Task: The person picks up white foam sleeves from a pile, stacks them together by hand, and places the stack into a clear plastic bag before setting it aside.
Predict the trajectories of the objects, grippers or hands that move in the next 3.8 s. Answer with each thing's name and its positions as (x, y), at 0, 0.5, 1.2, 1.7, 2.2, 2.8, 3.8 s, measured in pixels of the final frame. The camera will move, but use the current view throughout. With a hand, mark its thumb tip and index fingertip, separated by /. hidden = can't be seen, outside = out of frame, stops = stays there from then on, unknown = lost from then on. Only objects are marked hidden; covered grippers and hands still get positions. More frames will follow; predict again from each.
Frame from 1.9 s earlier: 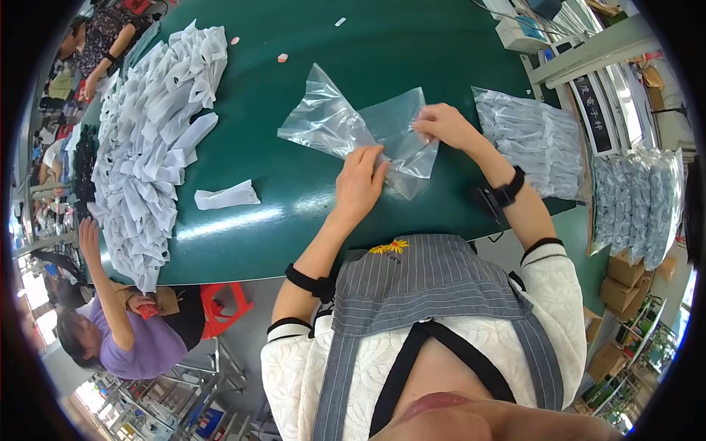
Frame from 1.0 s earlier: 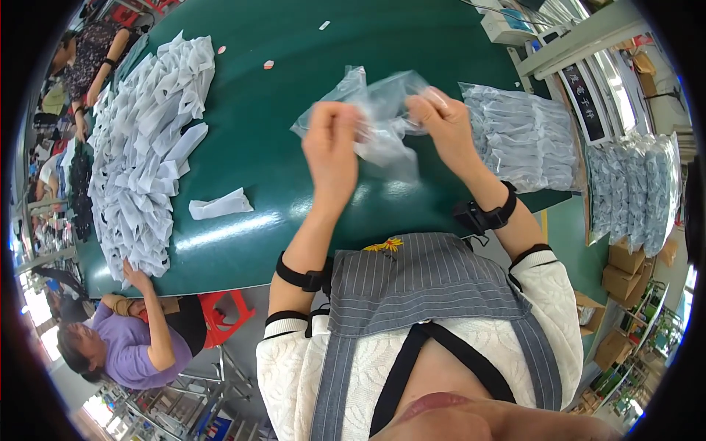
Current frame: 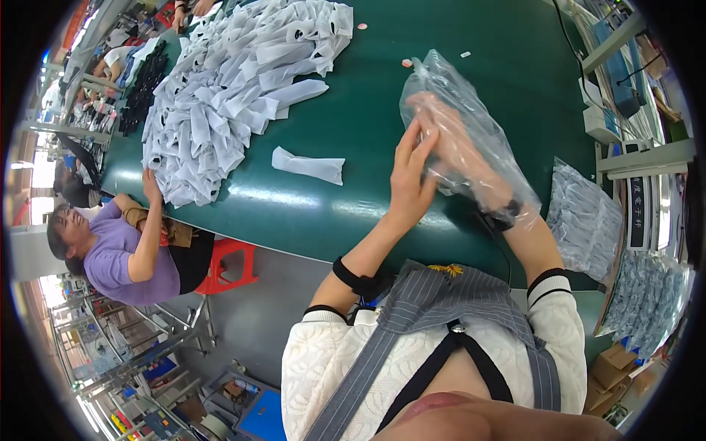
clear plastic bag: (466, 132) (460, 124) (470, 101) stops
white foam sleeve: (308, 166) (308, 166) (308, 166) (308, 166) (308, 166) (347, 180) hidden
white foam sleeve: hidden hidden hidden hidden (363, 153) (402, 161) (377, 192)
left hand: (452, 166)/(431, 134) (439, 145)/(430, 143) (282, 68)/(271, 64) (350, 76)/(318, 71) (296, 147)/(295, 134) (371, 196)/(367, 170) (366, 220)/(362, 206)
right hand: (426, 124)/(424, 101) (466, 196)/(452, 178) (321, 53)/(339, 35) (361, 53)/(350, 43) (399, 144)/(383, 136) (420, 132)/(421, 132) (390, 188)/(403, 190)

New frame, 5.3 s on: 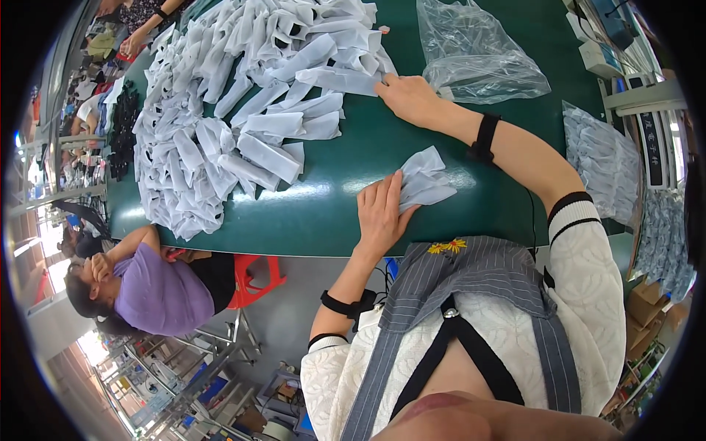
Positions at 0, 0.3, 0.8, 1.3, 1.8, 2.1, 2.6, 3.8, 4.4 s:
white foam sleeve: (340, 80) (338, 77) (363, 81) (389, 125) (401, 140) (409, 164) hidden hidden hidden
stack of white foam sleeves: (419, 181) (425, 181) (432, 176) (436, 172) (441, 185) (434, 188) (431, 184) (451, 163) (464, 167)
left hand: (416, 204)/(400, 172) (419, 202)/(403, 171) (430, 198)/(413, 165) (434, 196)/(420, 162) (430, 207)/(427, 174) (425, 211)/(418, 179) (433, 195)/(420, 167) (436, 191)/(435, 149) (427, 104)/(406, 69)
right hand: (388, 98)/(384, 87) (381, 82)/(374, 72) (398, 93)/(397, 88) (394, 111)/(404, 106) (435, 127)/(432, 114) (448, 152)/(439, 141) (287, 130)/(276, 113) (465, 140)/(462, 122) (465, 192)/(447, 144)

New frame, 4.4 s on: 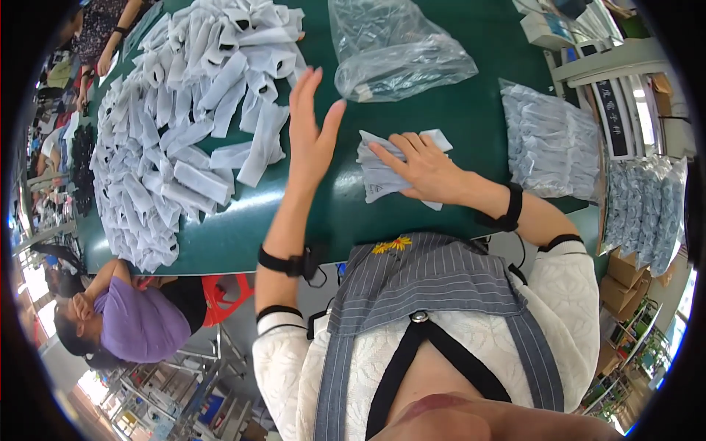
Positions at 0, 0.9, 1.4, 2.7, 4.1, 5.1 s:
clear plastic bag: (395, 53) (412, 78) (424, 78) stops
stack of white foam sleeves: (397, 165) (433, 58) (419, 55) stops
white foam sleeve: (263, 143) (263, 143) (287, 163) hidden hidden hidden
stack of white foam sleeves: hidden hidden hidden (326, 150) (361, 181) (386, 179)
left hand: (348, 109)/(323, 75) (414, 159)/(424, 127) (290, 163)/(284, 156) (320, 172)/(311, 160) (351, 203)/(342, 184) (394, 214)/(380, 182)
right hand: (405, 189)/(377, 144) (414, 52)/(431, 22) (323, 159)/(309, 136) (278, 83)/(262, 64) (381, 163)/(374, 166) (388, 145)/(396, 142)

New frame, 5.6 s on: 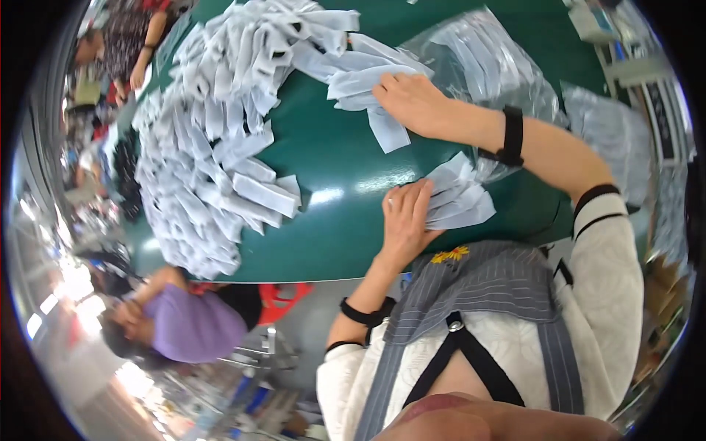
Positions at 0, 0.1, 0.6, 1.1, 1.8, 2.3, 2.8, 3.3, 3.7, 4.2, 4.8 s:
clear plastic bag: (488, 77) (488, 77) (488, 77) (488, 77) (493, 90) (499, 75) (512, 84) (506, 89) stops
stack of white foam sleeves: (455, 196) (455, 204) (429, 198) (420, 197) (534, 169) (466, 76) hidden hidden hidden hidden hidden
white foam sleeve: (388, 129) (388, 129) (388, 129) (388, 129) (388, 129) (388, 129) (388, 129) (388, 129) (428, 154) (447, 193) hidden
white foam sleeve: hidden hidden (361, 90) (361, 90) (361, 90) (361, 90) (361, 90) (401, 109) (394, 142) (409, 144) (430, 167)
white foam sleeve: hidden hidden hidden hidden hidden hidden hidden (399, 83) (388, 108) stops
left hand: (438, 230)/(435, 192) (438, 233)/(436, 189) (426, 230)/(416, 188) (351, 195)/(339, 160) (506, 163)/(506, 139) (582, 132)/(582, 119) (439, 72)/(441, 47) (367, 94)/(361, 91) (425, 180)/(418, 160) (436, 215)/(433, 191) (417, 199)/(414, 180)
right hand: (394, 101)/(386, 90) (403, 106)/(393, 97) (435, 218)/(413, 181) (428, 216)/(402, 180) (544, 198)/(540, 144) (462, 95)/(452, 59) (513, 111)/(511, 79) (452, 169)/(458, 153) (447, 159)/(453, 145) (461, 137)/(450, 124) (415, 137)/(404, 130)

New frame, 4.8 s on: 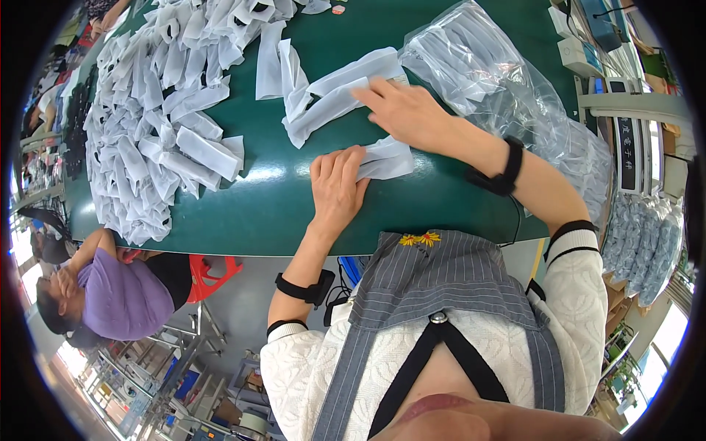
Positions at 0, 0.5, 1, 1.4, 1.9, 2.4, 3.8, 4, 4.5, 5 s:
clear plastic bag: (483, 79) (483, 79) (483, 79) (483, 79) (483, 79) (483, 79) (473, 79) (463, 71) (471, 61) (476, 74)
white foam sleeve: (329, 109) (348, 145) hidden hidden hidden hidden hidden hidden hidden hidden
white foam sleeve: (355, 72) (355, 72) (341, 105) (382, 126) hidden hidden hidden hidden hidden hidden
white foam sleeve: (293, 77) (293, 77) (293, 77) (299, 80) (355, 141) hidden hidden hidden hidden hidden
stack of white foam sleeves: (381, 162) (372, 163) (390, 171) (385, 156) (386, 170) (355, 169) (467, 71) (468, 62) hidden hidden
left hand: (365, 180)/(366, 160) (358, 177)/(356, 152) (379, 191)/(375, 158) (375, 185)/(369, 153) (377, 195)/(364, 152) (351, 195)/(335, 151) (487, 152)/(504, 141) (481, 152)/(499, 139) (452, 115)/(466, 77) (269, 9)/(264, 2)
right hand: (375, 115)/(366, 106) (387, 134)/(369, 124) (389, 101)/(381, 90) (325, 99)/(332, 98) (395, 131)/(380, 123) (374, 183)/(335, 146) (455, 76)/(478, 42) (450, 51)/(473, 23) (486, 72)/(502, 39) (579, 357)/(578, 363)

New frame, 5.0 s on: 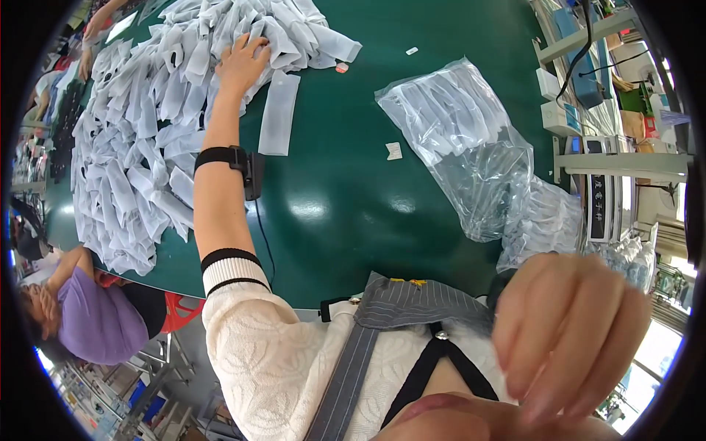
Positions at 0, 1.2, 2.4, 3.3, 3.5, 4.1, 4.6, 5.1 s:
white foam sleeve: hidden (374, 115) (330, 234) (357, 237) (360, 243) hidden hidden hidden
white foam sleeve: hidden (295, 185) (295, 185) (323, 176) (323, 176) (355, 226) hidden hidden
white foam sleeve: hidden (306, 155) (306, 155) (306, 155) (306, 155) (304, 161) (345, 217) hidden
stack of white foam sleeves: hidden hidden hidden hidden hidden (355, 240) (355, 231) (383, 246)
left hand: (264, 53)/(260, 43) (371, 151)/(374, 141) (334, 253)/(316, 231) (338, 254)/(338, 234) (342, 255)/(341, 233) (346, 257)/(339, 230) (346, 254)/(336, 229) (363, 268)/(369, 232)
right hand: (531, 395)/(528, 400) (551, 431)/(545, 439) (335, 212)/(328, 208) (360, 195)/(348, 184) (362, 192)/(352, 182) (337, 174)/(325, 163) (341, 172)/(338, 165) (392, 161)/(393, 145)

